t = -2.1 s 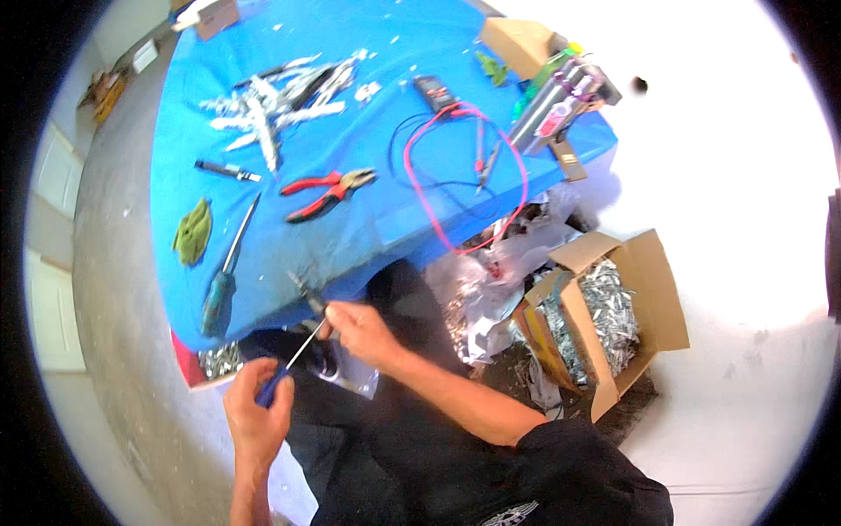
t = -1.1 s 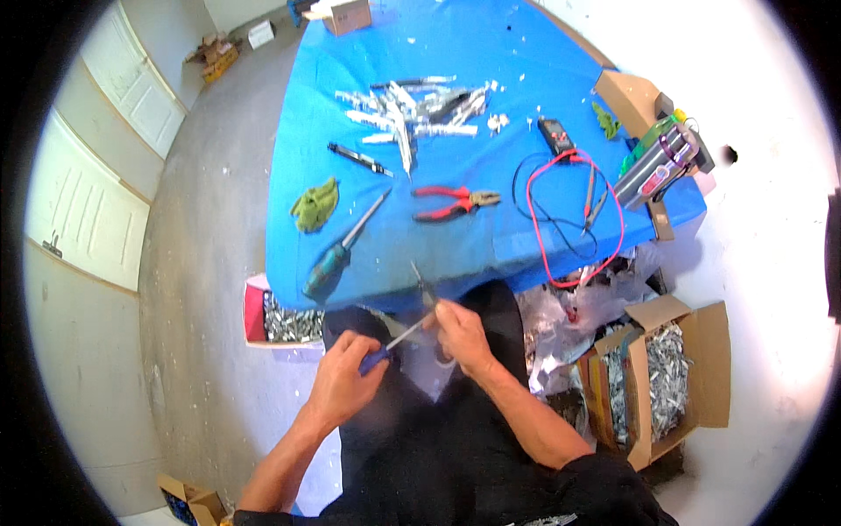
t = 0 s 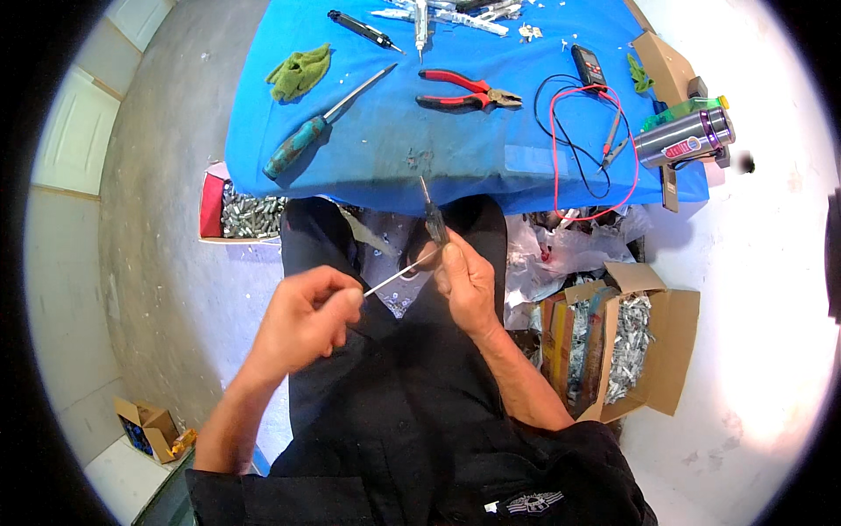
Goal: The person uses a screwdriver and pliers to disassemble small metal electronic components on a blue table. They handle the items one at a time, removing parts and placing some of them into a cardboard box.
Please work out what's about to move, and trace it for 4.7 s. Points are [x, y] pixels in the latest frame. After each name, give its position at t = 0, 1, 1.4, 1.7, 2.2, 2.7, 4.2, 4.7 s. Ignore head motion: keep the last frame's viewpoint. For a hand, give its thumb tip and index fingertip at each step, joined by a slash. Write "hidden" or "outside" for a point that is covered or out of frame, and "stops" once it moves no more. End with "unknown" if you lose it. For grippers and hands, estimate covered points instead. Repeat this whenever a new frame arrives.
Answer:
blue-handled screwdriver: [365, 295] [364, 306] [364, 304] [364, 310] [361, 305] [359, 315] stops
black pen-shaped component with metal tip: [435, 224] [429, 236] [433, 233] [428, 237] [428, 235] [420, 241] [417, 242] [410, 241]
left hand: [358, 296]/[354, 287] [356, 306]/[359, 305] [362, 313]/[353, 296] [351, 303]/[360, 310] [357, 318]/[354, 302] [357, 330]/[350, 314] [356, 327]/[348, 314] [347, 315]/[348, 308]
right hand: [448, 249]/[430, 227] [443, 258]/[427, 238] [449, 256]/[428, 237] [440, 259]/[427, 235] [444, 260]/[427, 237] [437, 264]/[420, 240] [435, 264]/[419, 240] [428, 264]/[411, 242]

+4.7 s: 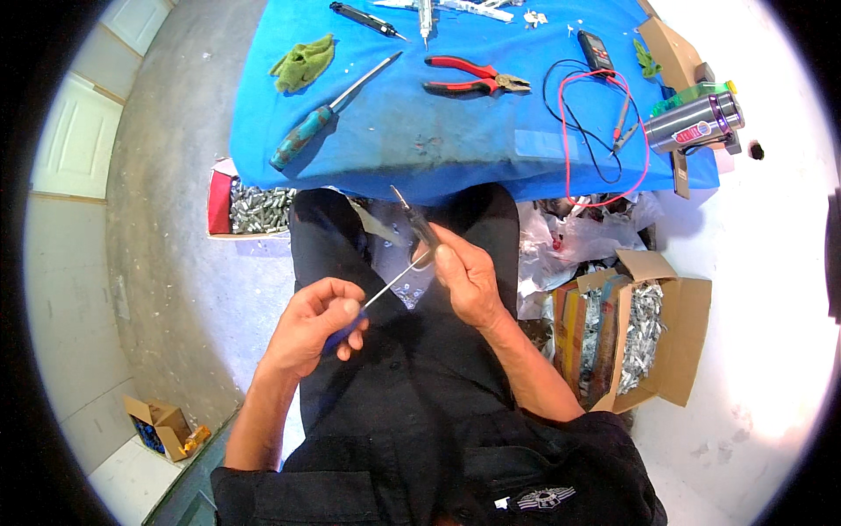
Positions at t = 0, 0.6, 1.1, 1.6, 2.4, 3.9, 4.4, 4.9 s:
blue-handled screwdriver: [365, 306] [335, 324] [337, 327] [346, 327] [346, 317] [351, 322] stops
black pen-shaped component with metal tip: [422, 229] [374, 229] [380, 236] [392, 235] [387, 231] [395, 234] stops
left hand: [358, 305]/[359, 298] [322, 319]/[329, 313] [332, 337]/[330, 320] [349, 344]/[337, 322] [342, 328]/[339, 312] [340, 324]/[345, 313] [344, 325]/[346, 313] [349, 329]/[345, 314]
right hand: [440, 252]/[422, 230] [394, 250]/[376, 222] [400, 259]/[381, 236] [414, 258]/[394, 236] stops

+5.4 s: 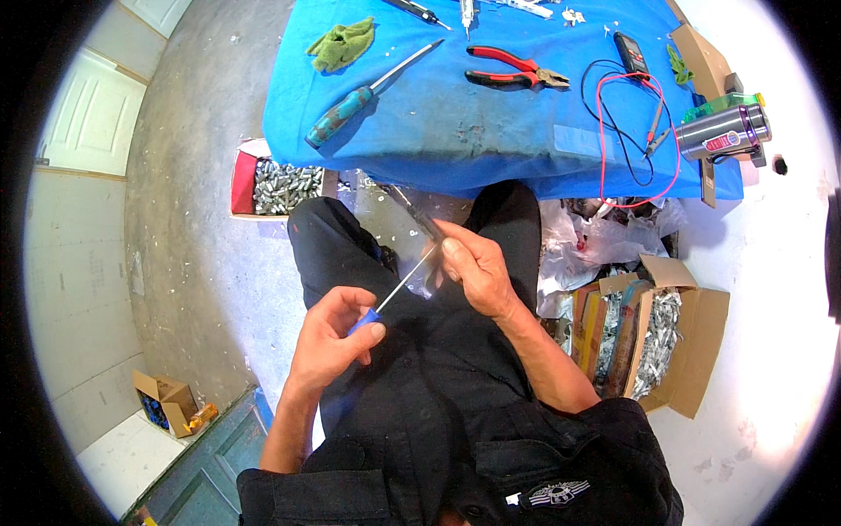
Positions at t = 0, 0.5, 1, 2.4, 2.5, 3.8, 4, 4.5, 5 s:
blue-handled screwdriver: [377, 312] [371, 309] [391, 260] [379, 246] [379, 246] [353, 254] [357, 256] [399, 291] [382, 274]
black pen-shaped component with metal tip: [426, 224] [430, 217] [406, 228] [407, 228] [407, 229] [429, 234] [430, 233] [442, 226] [455, 217]
left hand: [375, 322]/[374, 301] [366, 318]/[372, 307] [407, 267]/[401, 253] [402, 248]/[400, 247] [400, 248]/[398, 247] [367, 258]/[366, 253] [372, 261]/[373, 256] [403, 302]/[396, 284] [357, 299]/[352, 270]
right hand: [446, 245]/[427, 224] [449, 237]/[427, 218] [425, 250]/[401, 232] [426, 252]/[401, 236] [426, 251]/[401, 236] [447, 244]/[412, 233] [446, 247]/[413, 231] [430, 258]/[421, 230] [437, 247]/[428, 223]

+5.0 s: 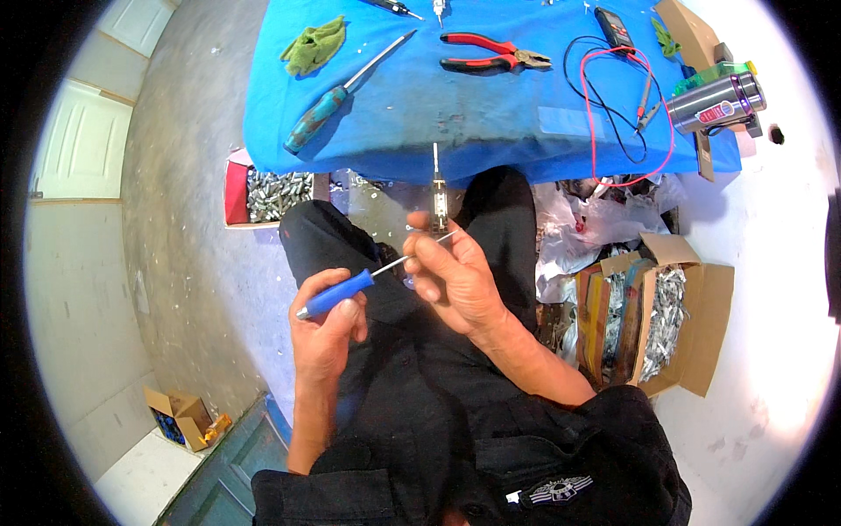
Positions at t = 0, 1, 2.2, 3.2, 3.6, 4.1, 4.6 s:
blue-handled screwdriver: [371, 275] [330, 290] [345, 296] stops
black pen-shaped component with metal tip: [440, 210] [419, 215] stops
left hand: [347, 303]/[340, 272] [312, 314]/[295, 291] [328, 327]/[321, 302] [314, 310]/[310, 305] [318, 314]/[313, 309] [325, 315]/[317, 308] [328, 311]/[321, 301]
right hand: [423, 243]/[413, 218] [421, 248]/[405, 245] [424, 244]/[417, 226] [426, 252]/[424, 230] [427, 251]/[423, 231] [427, 247]/[425, 224] [429, 244]/[427, 222]

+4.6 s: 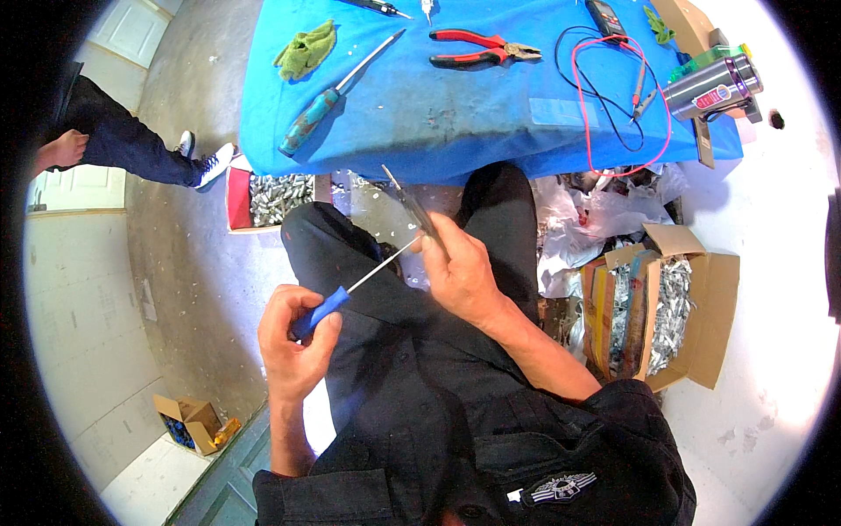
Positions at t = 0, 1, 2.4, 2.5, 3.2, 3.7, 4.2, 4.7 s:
blue-handled screwdriver: [348, 292] [350, 279] hidden hidden [398, 83] stops
black pen-shaped component with metal tip: [417, 212] [425, 191] [383, 9] [378, 4] [362, 0] [366, 6] [378, 12] [375, 6]
left hand: [327, 308]/[320, 299] [332, 297]/[332, 293] [382, 19]/[378, 13] [377, 13]/[373, 8] [355, 13]/[354, 8] [362, 13]/[357, 11] [342, 15]/[339, 22] [304, 9]/[310, 23]
right hand: [425, 240]/[422, 219] [431, 223]/[424, 209] [399, 27]/[379, 35] [394, 20]/[375, 27] [374, 9]/[359, 15] [379, 23]/[365, 22] [385, 11]/[370, 11] [385, 7]/[364, 7]

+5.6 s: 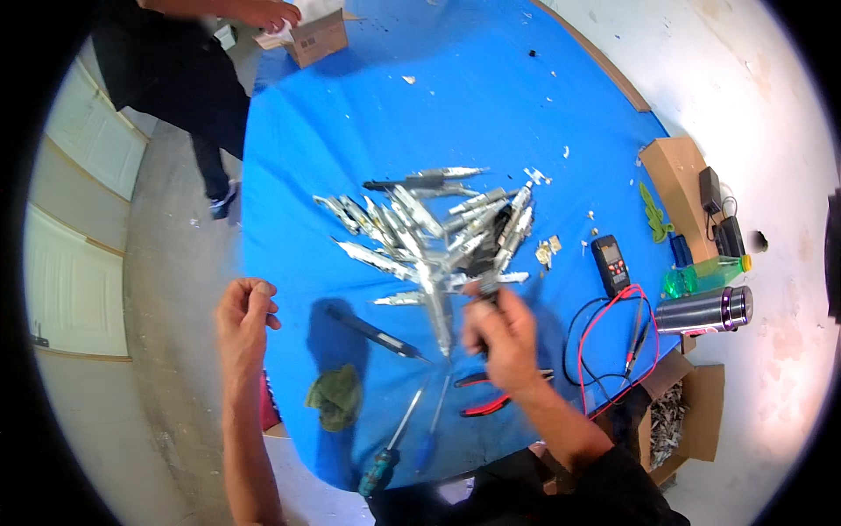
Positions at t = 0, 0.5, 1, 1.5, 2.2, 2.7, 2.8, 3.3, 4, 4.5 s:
black pen-shaped component with metal tip: [489, 296] [547, 255] [549, 269] [547, 279] [545, 292] [548, 277] [549, 275] [544, 264] [577, 239] [574, 289]
small cardboard box lined with white plastic: [313, 33] [313, 33] [313, 33] [313, 33] [318, 34] [319, 92] [318, 106] [315, 130] stops
left hand: [263, 283]/[270, 290] [240, 163]/[246, 178] [282, 62]/[279, 75] [303, 49]/[301, 49] [301, 48]/[298, 48] [265, 135]/[264, 133] [258, 145]/[257, 142] [283, 89]/[287, 86] [320, 383]/[315, 372] [381, 457]/[363, 448]
right hand: [481, 304]/[468, 291] [537, 265]/[539, 260] [537, 276]/[539, 270] [535, 286]/[537, 287] [531, 304]/[540, 298] [537, 288]/[537, 285] [537, 286]/[538, 282] [534, 273]/[535, 270] [560, 260]/[558, 244] [560, 311]/[548, 305]

